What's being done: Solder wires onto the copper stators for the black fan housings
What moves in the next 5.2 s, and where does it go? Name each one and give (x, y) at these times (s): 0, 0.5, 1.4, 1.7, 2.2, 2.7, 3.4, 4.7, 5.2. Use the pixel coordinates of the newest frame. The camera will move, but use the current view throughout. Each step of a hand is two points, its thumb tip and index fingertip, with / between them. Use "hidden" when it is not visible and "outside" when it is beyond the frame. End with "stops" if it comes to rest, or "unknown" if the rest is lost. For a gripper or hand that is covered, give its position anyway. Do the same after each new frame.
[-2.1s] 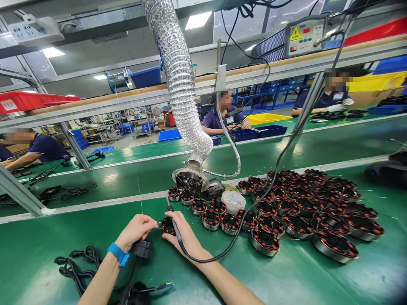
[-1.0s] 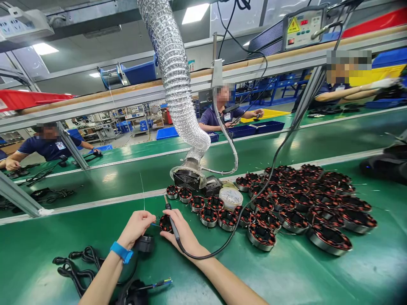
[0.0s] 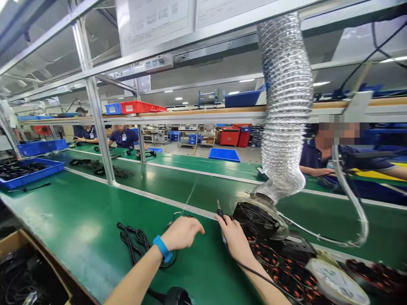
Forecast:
soldering iron: (223, 227) (221, 257) (232, 262) (232, 261) (233, 261) (234, 261) (238, 260) (241, 257) (243, 260)
copper-wound stator: (223, 237) (212, 254) (223, 259) (222, 258) (223, 259) (225, 259) (227, 258) (230, 260) (230, 260)
black fan housing with power cord: (177, 297) (177, 297) (177, 297) (177, 297) (177, 297) (177, 297) (177, 297) (195, 286) (196, 286)
left hand: (199, 226)/(202, 234) (198, 229)/(194, 240) (219, 244)/(211, 253) (220, 256)/(208, 260) (221, 249)/(214, 262) (220, 257)/(216, 270) (229, 273)/(221, 292) (223, 254)/(217, 264) (228, 259)/(220, 263)
right hand: (230, 231)/(214, 216) (216, 264)/(210, 243) (218, 268)/(220, 246) (217, 270)/(223, 243) (218, 269)/(223, 244) (220, 265)/(223, 244) (220, 263)/(228, 241) (225, 254)/(228, 241) (227, 254)/(230, 242)

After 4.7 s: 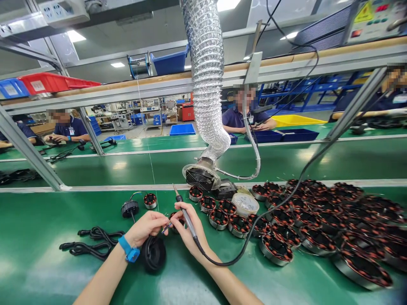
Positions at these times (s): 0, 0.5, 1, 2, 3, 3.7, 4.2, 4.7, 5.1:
soldering iron: (185, 215) (187, 217) (186, 217) (181, 221) (196, 218) (195, 218) (197, 216) (188, 218) (177, 217)
black fan housing with power cord: (153, 253) (153, 253) (153, 252) (153, 260) (154, 245) stops
left hand: (170, 219)/(169, 228) (174, 221)/(172, 226) (171, 217)/(168, 225) (173, 229)/(171, 236) (170, 212)/(163, 220) (170, 213)/(163, 220) (169, 213)/(164, 219) (169, 213)/(164, 219) (168, 214)/(164, 223)
right hand: (174, 218)/(175, 207) (176, 217)/(177, 207) (173, 218)/(176, 208) (173, 220)/(169, 213) (188, 211)/(181, 216) (186, 211)/(180, 216) (189, 208)/(183, 213) (179, 210)/(173, 206) (172, 215)/(165, 205)

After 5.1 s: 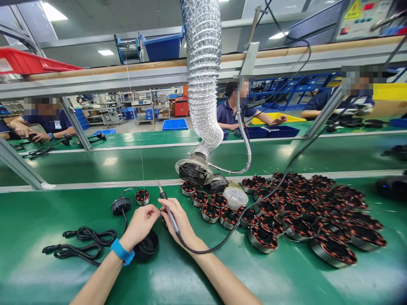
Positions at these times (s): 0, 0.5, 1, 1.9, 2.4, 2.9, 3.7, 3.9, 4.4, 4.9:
soldering iron: (170, 213) (169, 216) (173, 212) (190, 214) (191, 213) (193, 212) (170, 213) (168, 215) (169, 218) (169, 220)
black fan housing with power cord: (146, 245) (145, 246) (144, 245) (145, 246) (145, 245) (145, 245) (146, 247) (144, 247) (141, 252) (142, 250)
left hand: (161, 211)/(157, 219) (162, 211)/(156, 219) (162, 212)/(155, 218) (165, 212)/(157, 219) (165, 212)/(158, 218) (165, 211)/(158, 219) (164, 211)/(158, 219) (164, 215)/(159, 219) (162, 220)/(158, 225) (163, 219)/(156, 225)
right hand: (165, 211)/(158, 201) (165, 213)/(157, 205) (167, 213)/(162, 202) (183, 208)/(177, 213) (182, 207)/(177, 213) (185, 206)/(179, 211) (165, 213)/(158, 203) (165, 213)/(158, 205) (163, 218)/(159, 209) (166, 218)/(158, 211)

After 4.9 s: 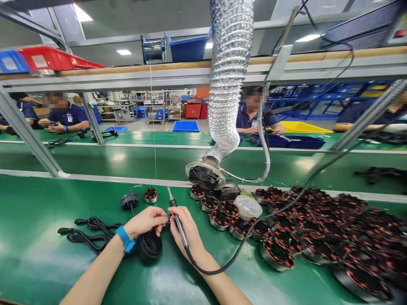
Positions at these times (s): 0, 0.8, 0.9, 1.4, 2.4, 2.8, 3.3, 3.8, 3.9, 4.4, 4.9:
soldering iron: (177, 220) (184, 217) (184, 217) (200, 230) (197, 232) (201, 227) (185, 216) (184, 217) (185, 215) (189, 211) (185, 216)
copper-wound stator: (171, 219) (176, 218) (175, 218) (176, 219) (176, 219) (176, 219) (177, 219) (176, 219) (177, 218) (181, 212) (177, 216)
right hand: (174, 218)/(167, 210) (176, 218)/(175, 207) (176, 219)/(175, 207) (193, 220)/(186, 223) (191, 222)/(183, 228) (194, 217)/(187, 219) (175, 222)/(177, 202) (174, 225)/(175, 205) (176, 223)/(176, 204) (181, 218)/(179, 203) (175, 223)/(176, 206)

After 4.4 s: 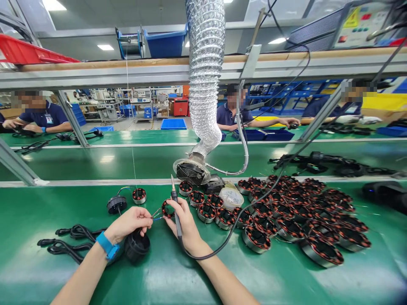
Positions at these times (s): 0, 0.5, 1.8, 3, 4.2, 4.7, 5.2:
left hand: (157, 222)/(151, 224) (161, 216)/(156, 227) (160, 220)/(154, 224) (160, 221)/(156, 229) (160, 223)/(157, 229) (158, 222)/(153, 234) (158, 225)/(155, 227)
right hand: (169, 216)/(166, 201) (163, 222)/(164, 205) (164, 221)/(167, 203) (162, 224)/(166, 204) stops

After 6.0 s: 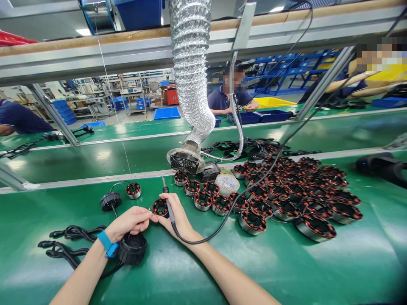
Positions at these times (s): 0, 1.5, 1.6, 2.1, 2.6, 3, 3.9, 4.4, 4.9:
soldering iron: (169, 205) (170, 204) (170, 204) (170, 205) (170, 204) (170, 205) (170, 204) (172, 203) (183, 213)
black fan housing with power cord: (132, 247) (134, 245) (135, 245) (138, 244) (137, 244) (137, 246) (138, 240) stops
right hand: (158, 216)/(160, 197) (159, 215)/(161, 196) (160, 215)/(161, 196) (159, 215)/(161, 196) (158, 215)/(161, 196) (159, 215)/(161, 196) (160, 214)/(162, 195) (160, 213)/(162, 193) (172, 204)/(167, 201)

